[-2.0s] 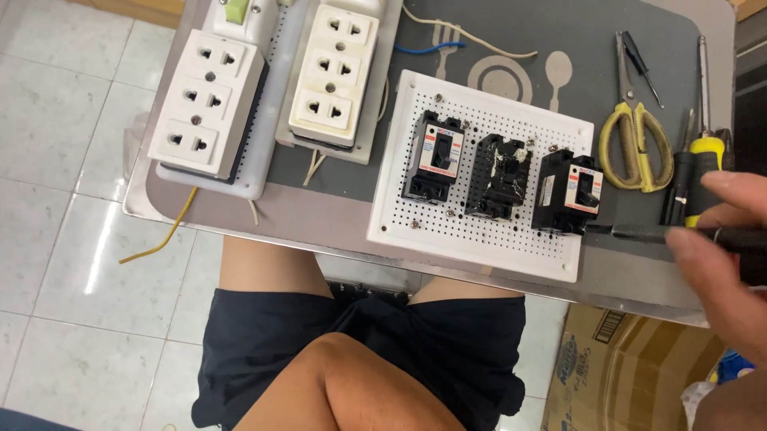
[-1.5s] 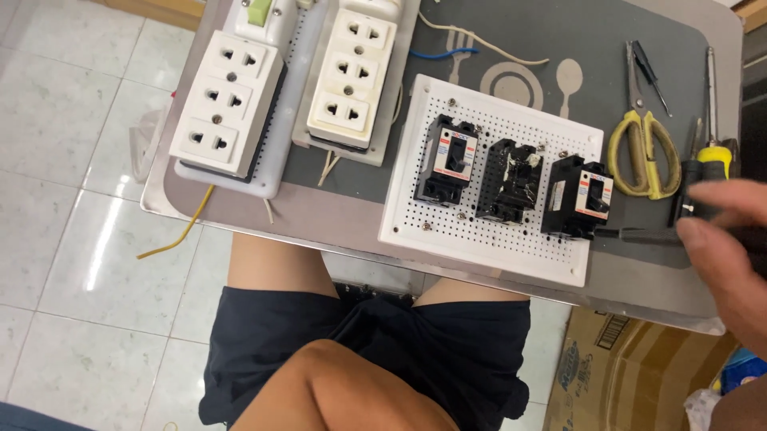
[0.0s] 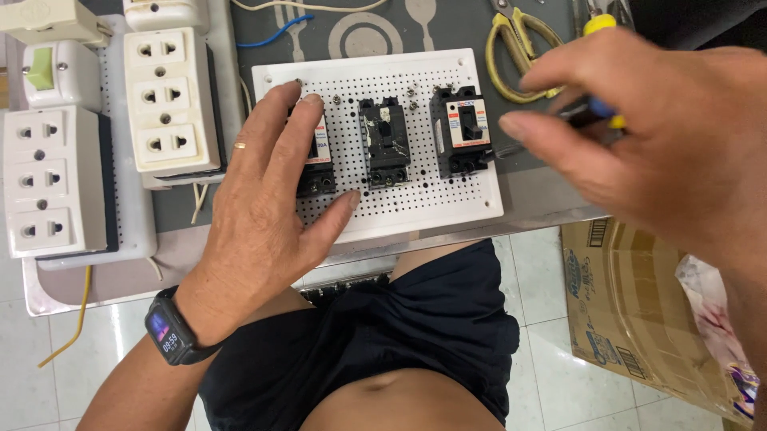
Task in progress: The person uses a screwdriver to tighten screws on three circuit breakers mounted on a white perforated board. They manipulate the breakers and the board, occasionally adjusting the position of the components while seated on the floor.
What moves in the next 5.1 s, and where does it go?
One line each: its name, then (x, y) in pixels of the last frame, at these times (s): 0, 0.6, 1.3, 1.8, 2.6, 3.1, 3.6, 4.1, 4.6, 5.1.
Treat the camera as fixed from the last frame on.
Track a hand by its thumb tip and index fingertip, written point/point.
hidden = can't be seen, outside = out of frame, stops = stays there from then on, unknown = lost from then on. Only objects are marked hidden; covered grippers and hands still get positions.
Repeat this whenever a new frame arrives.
precision screwdriver with knurled metal grip and blue band: (575, 117) (603, 146) (516, 183) (490, 170) (535, 162) (591, 149) (626, 138) (608, 155) (527, 174) (453, 167)
white perforated board with three circuit breakers: (379, 146) (398, 128) (400, 134) (395, 133) (388, 133) (395, 131) (400, 124) (406, 122) (404, 123) (391, 135)
left hand: (349, 190)/(312, 100) (364, 172)/(336, 96) (291, 178)/(297, 123) (278, 180)/(288, 129) (267, 180)/(279, 130) (256, 173)/(258, 121) (272, 163)/(286, 126) (278, 152)/(299, 129) (269, 168)/(301, 141) (256, 186)/(286, 152)
right hand: (513, 115)/(535, 78) (655, 143)/(618, 160) (536, 155)/(585, 111) (507, 133)/(542, 92) (592, 133)/(580, 137) (664, 125)/(636, 138) (695, 129)/(647, 136) (649, 127)/(625, 163) (578, 141)/(557, 176) (456, 140)/(478, 85)

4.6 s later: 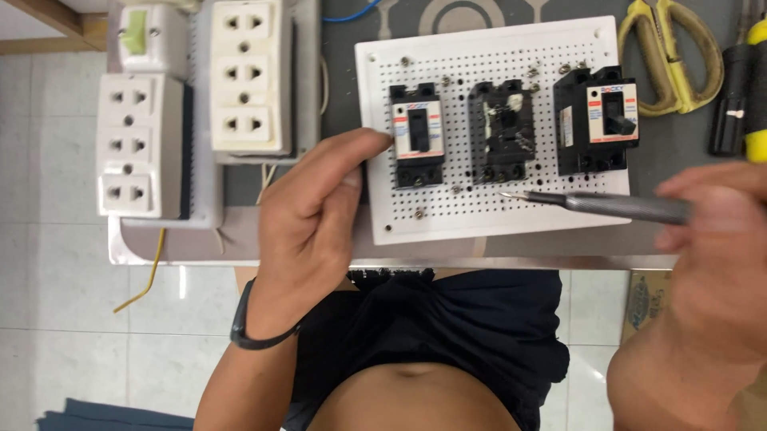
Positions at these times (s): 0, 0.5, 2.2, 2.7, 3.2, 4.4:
precision screwdriver with knurled metal grip and blue band: (635, 207) (555, 197) hidden hidden (464, 206) hidden
white perforated board with three circuit breakers: (496, 129) (476, 144) stops
left hand: (345, 170)/(382, 143) (328, 187)/(365, 155) (332, 186)/(367, 159) (331, 186)/(367, 162) (336, 185)/(370, 161) (445, 181)/(442, 185)
right hand: (720, 180)/(677, 216) (565, 165)/(617, 104) unknown

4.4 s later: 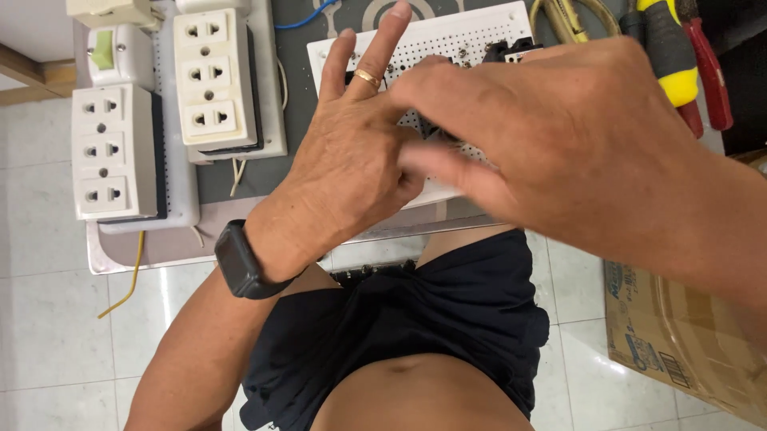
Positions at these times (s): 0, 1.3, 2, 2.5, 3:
left hand: (404, 144)/(402, 148) (400, 138)/(404, 147) (394, 136)/(408, 133) (414, 139)/(384, 176) (426, 123)/(401, 154)
right hand: (425, 123)/(423, 111) (398, 126)/(431, 113) (400, 99)/(437, 101) (441, 123)/(391, 110) (441, 113)/(496, 100)

